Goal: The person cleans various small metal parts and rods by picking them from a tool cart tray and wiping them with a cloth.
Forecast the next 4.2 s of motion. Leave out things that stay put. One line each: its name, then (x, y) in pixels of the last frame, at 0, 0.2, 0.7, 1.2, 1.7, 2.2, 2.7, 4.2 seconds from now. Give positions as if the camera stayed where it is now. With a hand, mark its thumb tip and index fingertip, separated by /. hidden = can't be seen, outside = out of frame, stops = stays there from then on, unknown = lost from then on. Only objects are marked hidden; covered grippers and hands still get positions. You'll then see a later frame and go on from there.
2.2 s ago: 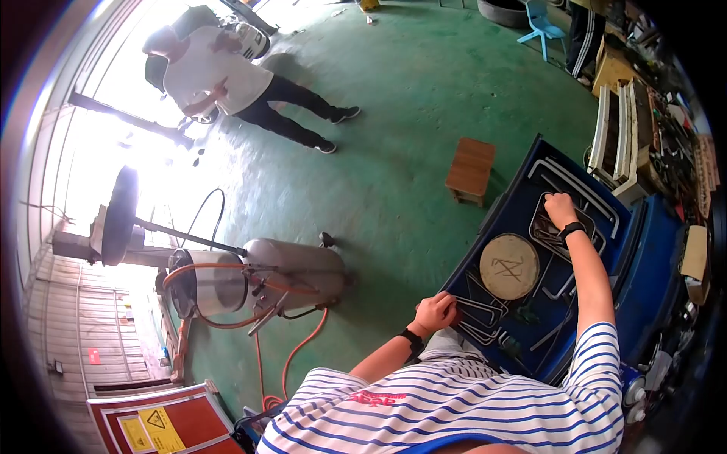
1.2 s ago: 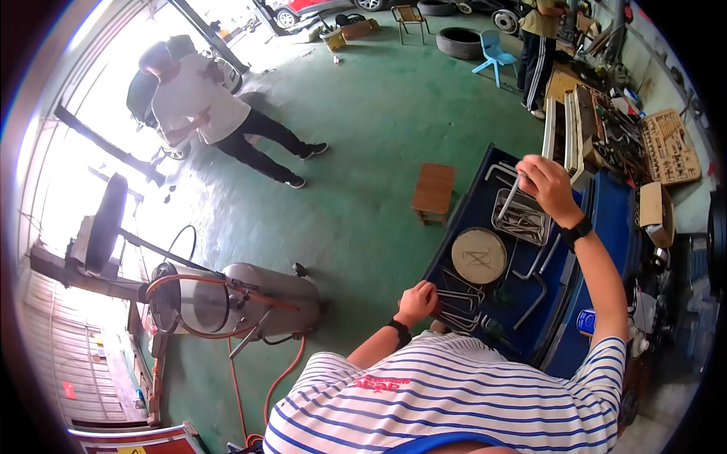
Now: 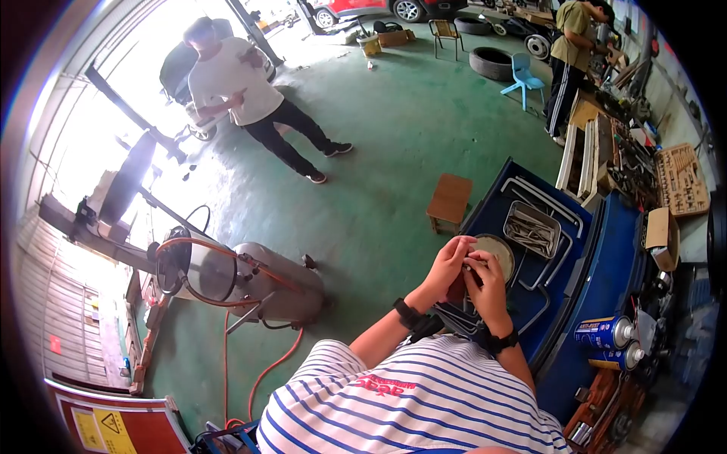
dark red cloth: (458, 288) (465, 281) (480, 282) (477, 304) (498, 291) (503, 283) (490, 298) (501, 298)
silver hex key: (471, 257) (475, 267) (486, 260) hidden hidden hidden hidden hidden
left hand: (464, 239)/(476, 239) (473, 243)/(475, 243) (482, 255)/(482, 245) (491, 249)/(502, 252) (504, 265)/(504, 268) (507, 274)/(501, 272) (486, 271)/(493, 277) (502, 287)/(500, 295)
right hand: (467, 271)/(467, 260) (474, 271)/(476, 258) (491, 272)/(491, 275) (491, 276)/(495, 264) (514, 271)/(515, 268) (512, 271)/(506, 268) (507, 284)/(505, 281) (526, 295)/(521, 296)

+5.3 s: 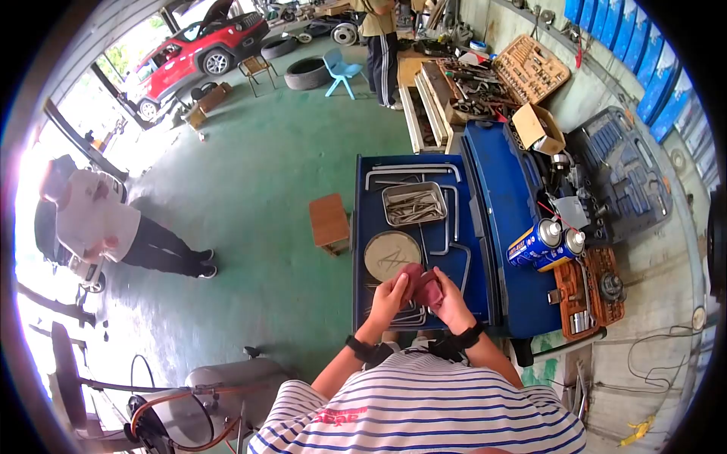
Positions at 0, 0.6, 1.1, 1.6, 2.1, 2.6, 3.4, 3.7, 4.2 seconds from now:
dark red cloth: (421, 287) (408, 269) (413, 255) (447, 273) (427, 277) (405, 278) (363, 292) stops
silver hex key: (427, 274) (413, 255) (411, 236) (423, 245) (434, 254) (416, 267) (420, 212) (418, 213) hidden
left hand: (404, 274)/(411, 290) (389, 254)/(404, 257) (384, 240)/(402, 245) (442, 262)/(443, 273) (423, 280)/(415, 272) (404, 266)/(408, 263) (370, 297)/(359, 302) stops
right hand: (440, 267)/(425, 274) (424, 255)/(416, 252) (431, 238)/(421, 245) (456, 262)/(454, 254) (442, 255)/(428, 260) (419, 280)/(415, 273) (435, 205)/(433, 210) (428, 206)/(433, 210) (408, 194)/(402, 196)

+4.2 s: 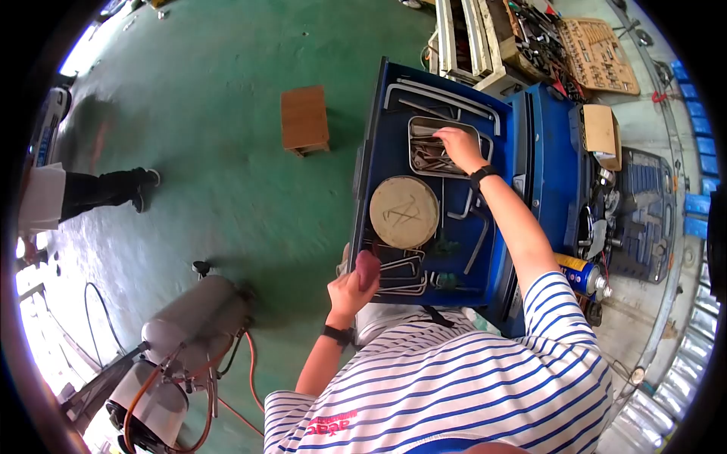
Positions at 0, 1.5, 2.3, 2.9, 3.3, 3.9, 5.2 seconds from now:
dark red cloth: (367, 269) (418, 265) (416, 300) (452, 295) (407, 296) (426, 282) (448, 301)
silver hex key: hidden (438, 249) (502, 277) (492, 276) (512, 267) (470, 291) (468, 304)
left hand: (376, 276)/(360, 283) (436, 276)/(420, 249) (430, 298)/(416, 277) (463, 304)/(458, 272) (414, 291)/(407, 270) (438, 282)/(431, 260) (464, 307)/(448, 282)
right hand: (445, 138)/(436, 136) (435, 256)/(434, 252) (532, 249)/(524, 241) (516, 261)/(512, 251) (544, 254)/(544, 242) (488, 287)/(489, 282) (462, 313)/(463, 312)

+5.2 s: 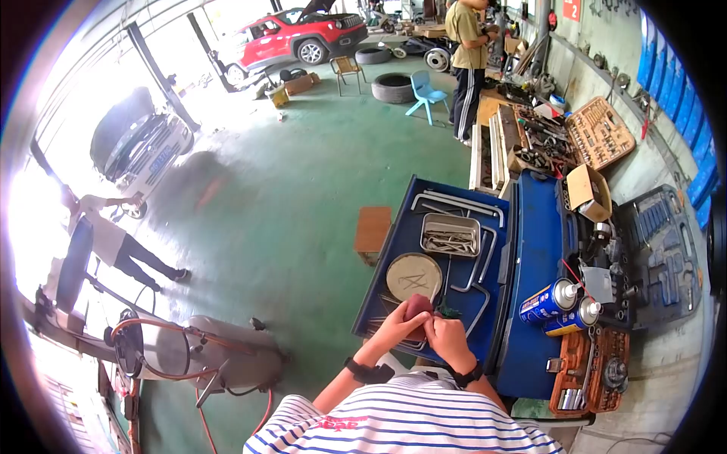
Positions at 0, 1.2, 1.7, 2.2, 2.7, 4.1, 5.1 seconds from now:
dark red cloth: (416, 312) (443, 309) (423, 299) (423, 293) (419, 300) (380, 316) (380, 309)
silver hex key: (433, 317) (477, 306) (450, 294) (441, 293) (456, 292) hidden hidden
left hand: (425, 313)/(420, 301) (446, 320)/(439, 301) (427, 304)/(421, 282) (425, 292)/(426, 273) (417, 304)/(406, 293) (375, 323)/(376, 312) (379, 316)/(374, 309)
right hand: (424, 319)/(432, 330) (506, 295)/(481, 307) (480, 286)/(458, 291) (465, 293)/(454, 292) (472, 289)/(467, 304) (423, 163)/(413, 151) (437, 204)/(438, 200)

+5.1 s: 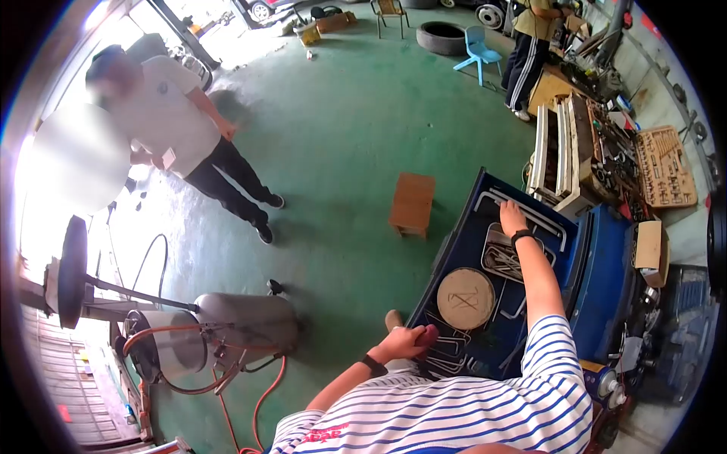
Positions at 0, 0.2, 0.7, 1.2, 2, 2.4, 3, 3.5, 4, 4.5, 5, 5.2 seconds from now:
dark red cloth: (427, 337) (428, 339) (474, 336) (487, 359) (510, 346) (512, 349) (493, 349) (485, 357) (491, 347) (488, 339) (471, 339) (437, 340)
thick silver hex key: hidden hidden (543, 330) (515, 384) (508, 410) (519, 421) (560, 396) (527, 356) (507, 341) (495, 334) (485, 328) (494, 290)
left hand: (426, 346)/(420, 336) (427, 345)/(422, 335) (471, 369)/(479, 339) (489, 377)/(488, 351) (514, 362)/(518, 354) (513, 369)/(517, 357) (483, 333)/(501, 333) (489, 348)/(496, 332) (497, 347)/(494, 336) (486, 353)/(483, 334) (464, 357)/(463, 341) (436, 344)/(434, 338)
right hand: (505, 213)/(505, 207) (519, 222)/(520, 214) (535, 328)/(528, 325) (546, 378)/(537, 388) (492, 402)/(496, 403) (506, 407)/(510, 411) (565, 422)/(549, 411) (568, 342)/(551, 353) (502, 347)/(500, 335) (502, 345)/(491, 330) (489, 327)/(489, 318) (503, 317)/(507, 301)

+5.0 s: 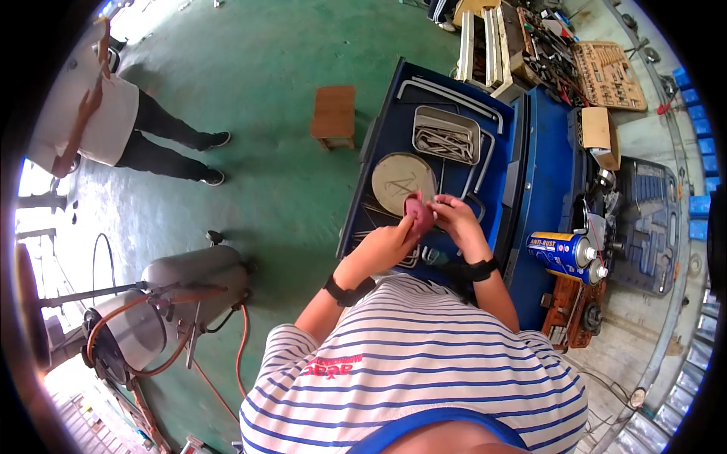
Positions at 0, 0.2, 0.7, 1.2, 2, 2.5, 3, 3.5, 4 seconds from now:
dark red cloth: (418, 215) (382, 225) (363, 220) (362, 218) (363, 221) (362, 222) (362, 221) (363, 221) (398, 188)
thick silver hex key: (432, 204) (433, 165) (444, 138) hidden hidden hidden hidden hidden hidden
green T-handle hex key: (435, 225) (435, 225) (435, 225) (435, 225) hidden hidden hidden (423, 227) (443, 211)
left hand: (416, 236)/(409, 219) (381, 229)/(378, 225) (365, 213)/(363, 210) (365, 212)/(363, 210) (366, 213)/(370, 211) (365, 212)/(370, 208) (364, 213)/(368, 208) (364, 213)/(370, 208) (400, 212)/(397, 204)
right hand: (436, 202)/(433, 194) (449, 192)/(450, 176) (465, 141)/(462, 141) (466, 135)/(455, 121) (436, 219)/(444, 202) (435, 220)/(445, 218) (439, 223)/(438, 213) (426, 239)/(426, 229) (458, 210)/(451, 200)

